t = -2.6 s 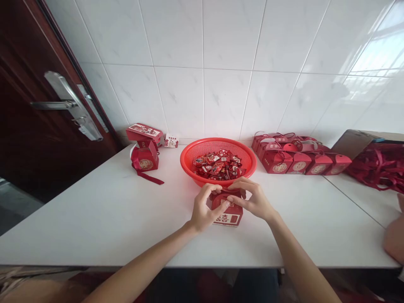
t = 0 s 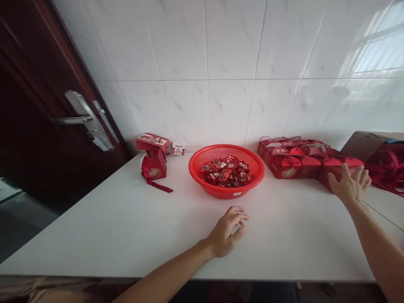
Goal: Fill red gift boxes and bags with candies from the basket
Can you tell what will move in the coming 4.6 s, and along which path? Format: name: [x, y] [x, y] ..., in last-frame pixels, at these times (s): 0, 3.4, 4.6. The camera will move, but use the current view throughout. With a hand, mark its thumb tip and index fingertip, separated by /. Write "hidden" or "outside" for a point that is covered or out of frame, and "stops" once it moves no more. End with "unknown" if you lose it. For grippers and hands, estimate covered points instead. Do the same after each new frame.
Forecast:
red gift box with cord handles: [153, 143] [185, 153] [226, 228]
left hand: [246, 228]/[250, 222] [165, 122]/[166, 123] [219, 203]/[217, 210]

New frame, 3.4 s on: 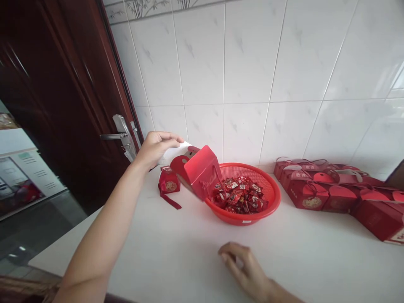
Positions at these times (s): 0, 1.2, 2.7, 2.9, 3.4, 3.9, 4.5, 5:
red gift box with cord handles: [197, 172] [234, 262] [239, 259] [239, 257] stops
left hand: [182, 143]/[183, 144] [227, 229]/[224, 237] [232, 281]/[230, 221] [231, 278]/[230, 220] [224, 210]/[224, 202] [236, 190]/[237, 184] [246, 177]/[247, 168] [249, 178]/[246, 171]
right hand: [223, 254]/[220, 260] [239, 248]/[237, 222] [282, 293]/[251, 223] [283, 291]/[252, 222] [278, 213]/[267, 206] [252, 177]/[252, 179] [249, 179]/[252, 182] [251, 173]/[252, 183]

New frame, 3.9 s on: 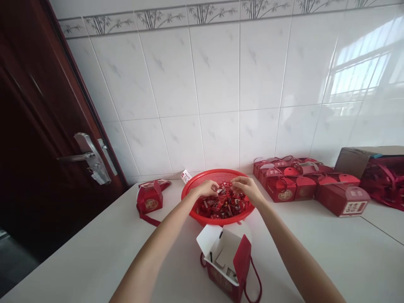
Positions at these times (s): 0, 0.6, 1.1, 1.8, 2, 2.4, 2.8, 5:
left hand: [220, 197]/[220, 191] [227, 182]/[227, 174] [228, 183]/[227, 177] [223, 180]/[226, 183] [219, 187]/[220, 189] [223, 197]/[222, 195] [227, 183]/[223, 186] [220, 202]/[225, 198]

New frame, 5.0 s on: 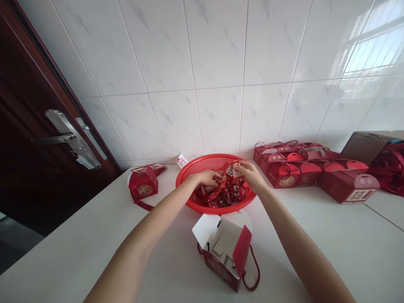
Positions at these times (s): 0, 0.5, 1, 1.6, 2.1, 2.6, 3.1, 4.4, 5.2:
left hand: [218, 188]/[222, 184] [221, 172]/[217, 172] [225, 164]/[221, 162] [213, 193]/[221, 185] [220, 198]/[216, 193] [225, 200]/[221, 195] [221, 203]/[222, 197] [207, 171]/[209, 166] [220, 176]/[216, 177]

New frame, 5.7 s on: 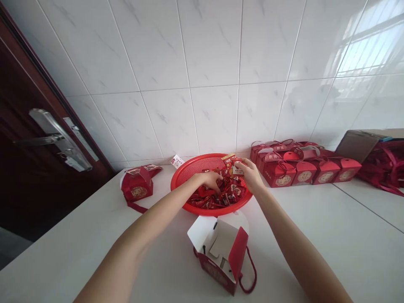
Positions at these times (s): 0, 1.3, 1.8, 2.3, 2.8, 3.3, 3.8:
left hand: [220, 193]/[222, 186] [214, 169]/[212, 171] [224, 184]/[228, 181] [225, 191]/[228, 182] [222, 190]/[223, 180] [222, 186]/[225, 178] [224, 188]/[226, 186]

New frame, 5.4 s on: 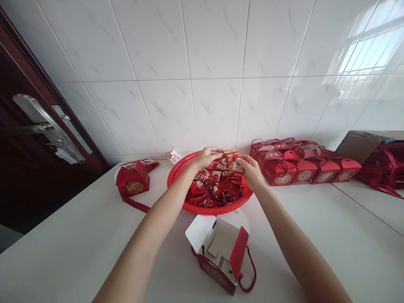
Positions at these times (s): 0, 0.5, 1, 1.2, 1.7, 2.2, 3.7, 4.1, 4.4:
red gift box with cord handles: [218, 253] [218, 253] [218, 253] [218, 253] [218, 253] [221, 255] [225, 260] [225, 259] [219, 259]
handful of red wrapped candies: [232, 162] [234, 161] [234, 160] [236, 159] [230, 158] [219, 235] [221, 249] [221, 261] [217, 261]
left hand: [227, 154]/[226, 153] [211, 174]/[207, 171] [215, 174]/[208, 169] [222, 162]/[212, 161] [219, 220]/[218, 213] [207, 257]/[208, 221] [213, 272]/[215, 242] [212, 273]/[213, 238] [206, 266]/[207, 232]
right hand: [235, 158]/[237, 158] [237, 158]/[239, 157] [238, 157]/[240, 157] [241, 155]/[242, 156] [236, 154]/[235, 154] [227, 228]/[217, 232] [222, 248]/[220, 259] [227, 256]/[221, 258] [238, 256]/[223, 244]

